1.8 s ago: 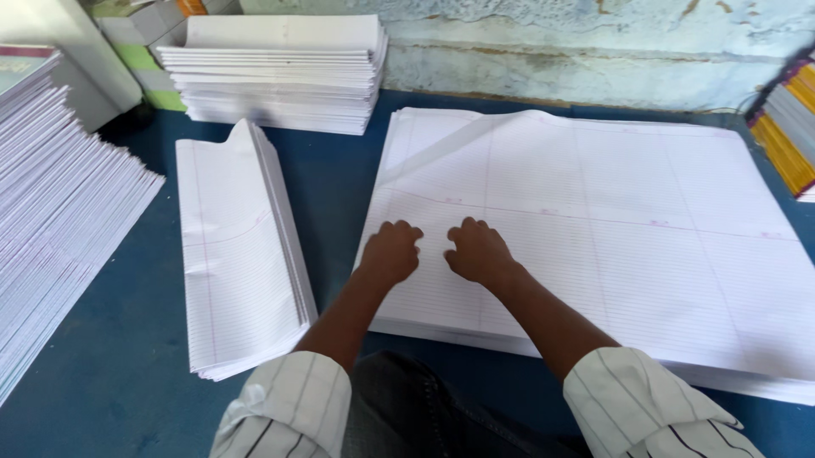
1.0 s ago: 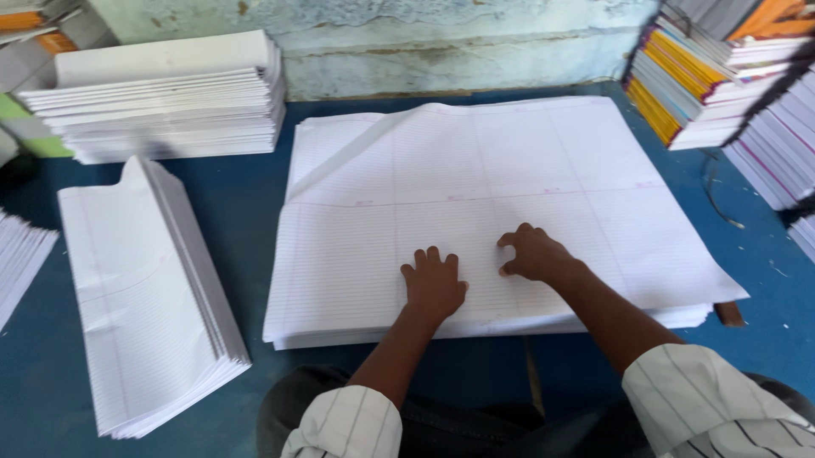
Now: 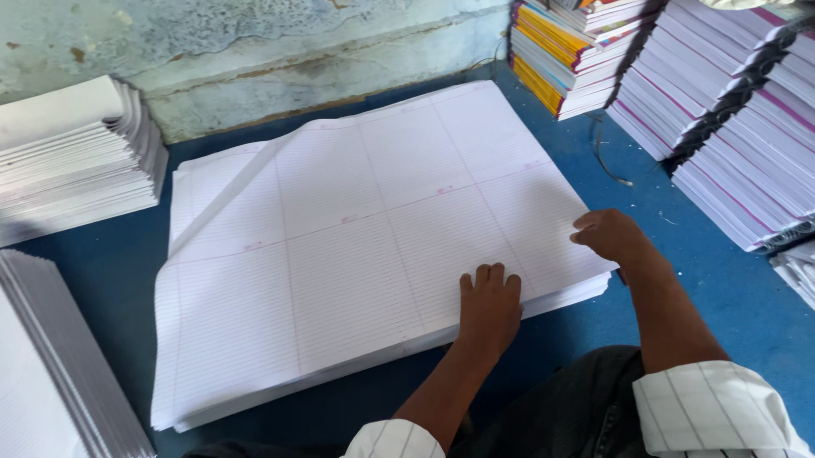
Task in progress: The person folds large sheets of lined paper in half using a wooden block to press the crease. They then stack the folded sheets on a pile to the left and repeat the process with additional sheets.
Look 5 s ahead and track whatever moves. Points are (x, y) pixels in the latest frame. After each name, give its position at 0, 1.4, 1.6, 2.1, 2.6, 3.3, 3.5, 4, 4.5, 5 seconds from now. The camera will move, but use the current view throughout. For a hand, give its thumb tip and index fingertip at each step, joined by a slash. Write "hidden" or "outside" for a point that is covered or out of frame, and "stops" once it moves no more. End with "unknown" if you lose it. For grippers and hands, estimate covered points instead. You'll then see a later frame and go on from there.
left hand: (519, 307)/(512, 283) (587, 277)/(585, 272) (588, 271)/(589, 267) (589, 252)/(587, 258) (592, 253)/(588, 260) (581, 233)/(578, 236) (549, 218)/(548, 219) (524, 200)/(536, 208) (492, 183)/(506, 192) (470, 168)/(487, 178)
right hand: (575, 240)/(580, 226) (624, 211)/(631, 231) (623, 208)/(629, 227) (643, 201)/(644, 218) (609, 208)/(614, 247) (618, 251)/(630, 272) (610, 247)/(635, 273) (606, 278)/(618, 273) (605, 282)/(605, 279) (606, 282)/(600, 280)

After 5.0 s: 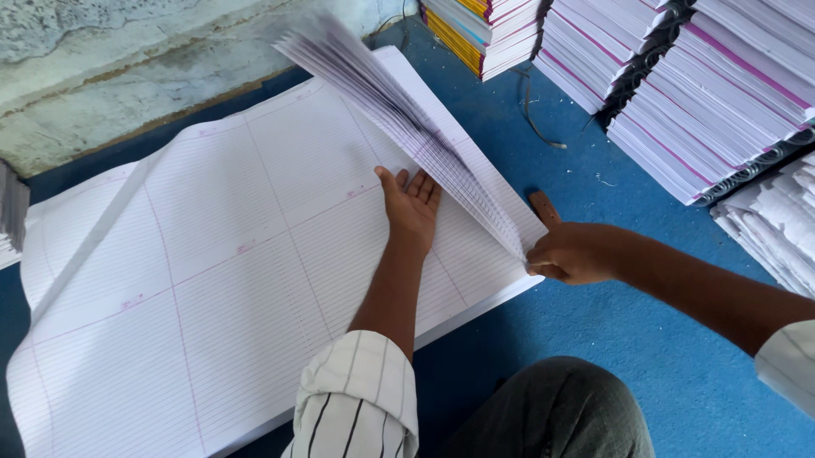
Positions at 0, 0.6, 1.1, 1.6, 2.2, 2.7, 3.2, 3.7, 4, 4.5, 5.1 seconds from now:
left hand: (375, 170)/(404, 173) (441, 162)/(411, 169) (437, 164)/(428, 160) (439, 178)/(399, 148) (449, 169)/(443, 165) (445, 172)/(445, 167) (444, 174)/(446, 169) (441, 186)/(445, 166) (450, 173)/(450, 171) (447, 175)/(453, 180) (450, 174)/(448, 185)
right hand: (540, 279)/(535, 276) (535, 282)/(533, 278) (534, 283)/(532, 277) (529, 281)/(531, 277) (531, 283)/(533, 278) (531, 283)/(533, 278) (531, 283)/(528, 278) (531, 283)/(533, 278) (531, 283)/(529, 277) (532, 282)/(530, 278) (501, 207)/(518, 207)

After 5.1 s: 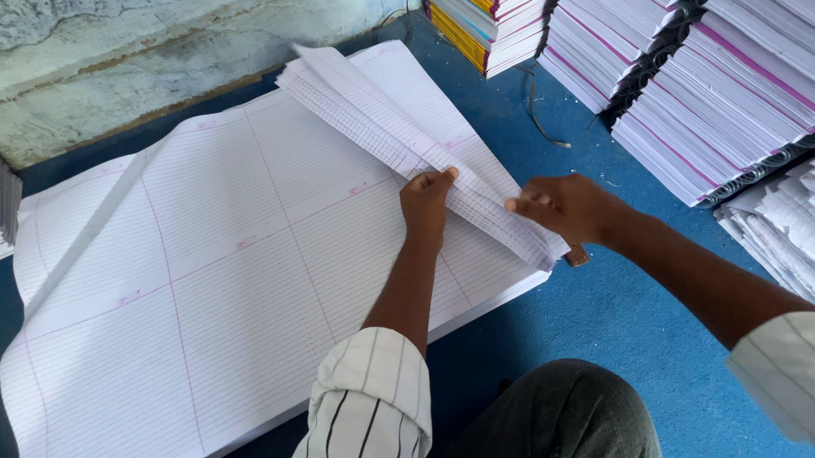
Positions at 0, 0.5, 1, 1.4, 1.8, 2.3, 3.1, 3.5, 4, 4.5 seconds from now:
left hand: (455, 171)/(452, 183) (452, 159)/(382, 160) (428, 152)/(409, 160) (520, 235)/(532, 242) (515, 275)/(536, 306) (388, 325)/(407, 318) (137, 438)/(126, 429) outside (4, 422)/(26, 432) (2, 416)/(14, 407)
right hand: (507, 206)/(524, 206) (514, 167)/(517, 177) (510, 201)/(516, 176) (518, 213)/(519, 177) (528, 212)/(525, 184) (537, 222)/(536, 195) (531, 221)/(543, 196) (529, 222)/(539, 198) (512, 182)/(522, 192) (517, 180)/(522, 166)

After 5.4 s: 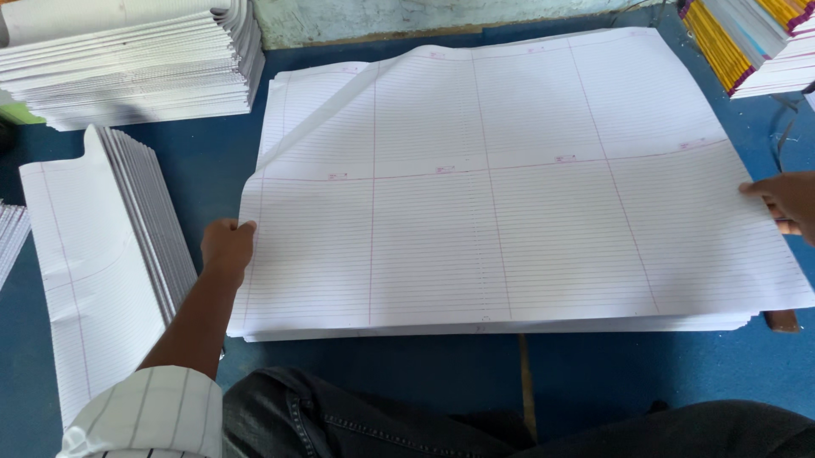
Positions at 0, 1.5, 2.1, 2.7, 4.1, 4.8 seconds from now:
bunch of large lined paper sheets: (489, 173) (540, 171) (490, 172) (484, 168) (451, 167) (449, 173)
left hand: (253, 225)/(251, 235) (325, 222)/(317, 227) (329, 220)/(322, 229) (347, 213)/(349, 197) (364, 202)/(358, 204) (344, 209)/(342, 211)
right hand: (742, 191)/(750, 208) (701, 159)/(708, 162) (556, 180)/(562, 181) (460, 194)/(470, 200) (465, 171)/(472, 162) (528, 170)/(548, 143)

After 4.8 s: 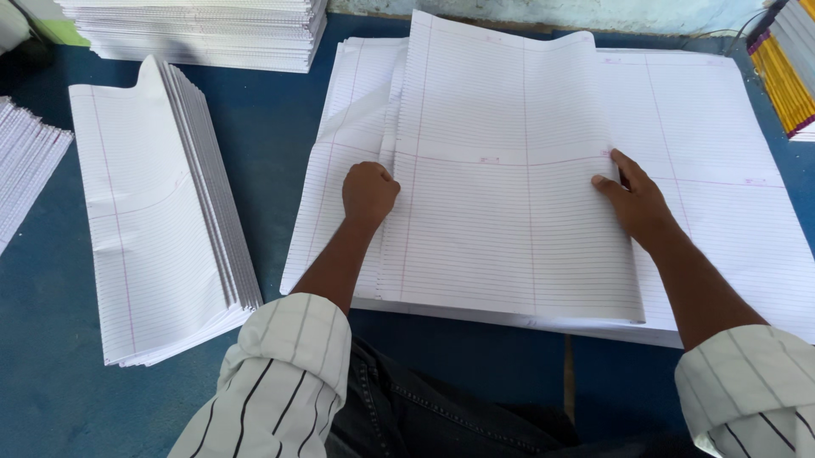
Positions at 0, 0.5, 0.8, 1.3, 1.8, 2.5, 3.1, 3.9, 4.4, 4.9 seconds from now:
bunch of large lined paper sheets: (509, 169) (502, 168) (502, 169) (500, 168) (498, 167) (501, 168) (499, 170) (488, 173) stops
left hand: (392, 187)/(390, 189) (383, 184)/(380, 187) (382, 184)/(379, 189) (381, 185)/(360, 166) (371, 183)/(361, 168) (399, 187)/(398, 186) (453, 192)/(445, 156) (507, 215)/(475, 173) (499, 212)/(522, 167) (498, 215)/(513, 166)
right hand: (595, 179)/(614, 156) (587, 182)/(609, 156) (587, 183)/(609, 157) (598, 171)/(611, 150) (590, 183)/(605, 153) (581, 190)/(594, 159) (579, 192)/(590, 163) (701, 205)/(706, 189) outside (798, 334)/(811, 330)

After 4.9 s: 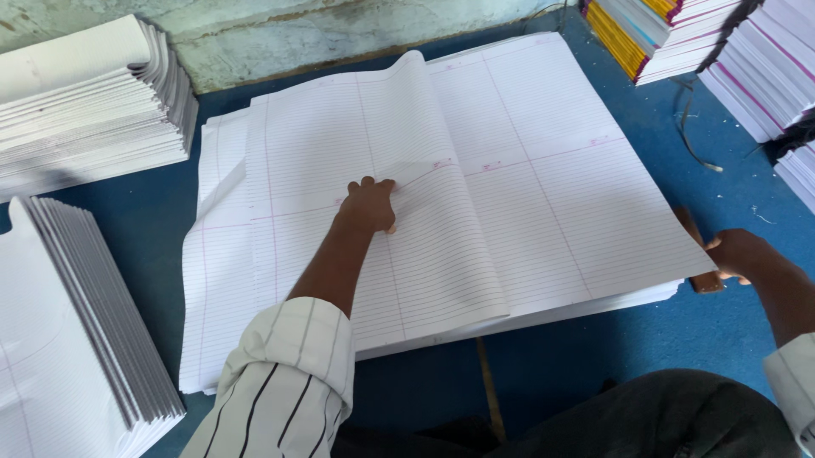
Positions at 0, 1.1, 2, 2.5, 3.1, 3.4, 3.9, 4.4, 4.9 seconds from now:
brown wooden block: (699, 252) (459, 185) (444, 168) (424, 112) (420, 80) (417, 70) (420, 82) (428, 120) (439, 159)
left hand: (389, 234)/(392, 185) (390, 231)/(393, 189) (390, 235)/(390, 198) (385, 221)/(390, 200) (383, 224)/(387, 203) (380, 225)/(385, 202) (382, 223)/(387, 201) (385, 221)/(392, 196) (386, 217)/(389, 203)
right hand: (694, 256)/(706, 247) (493, 195)/(471, 167) (481, 182)/(466, 161) (460, 132)/(452, 109) (448, 102)/(446, 80) (444, 92)/(444, 71) (447, 106)/(445, 84) (459, 141)/(453, 118) (469, 172)/(458, 148)

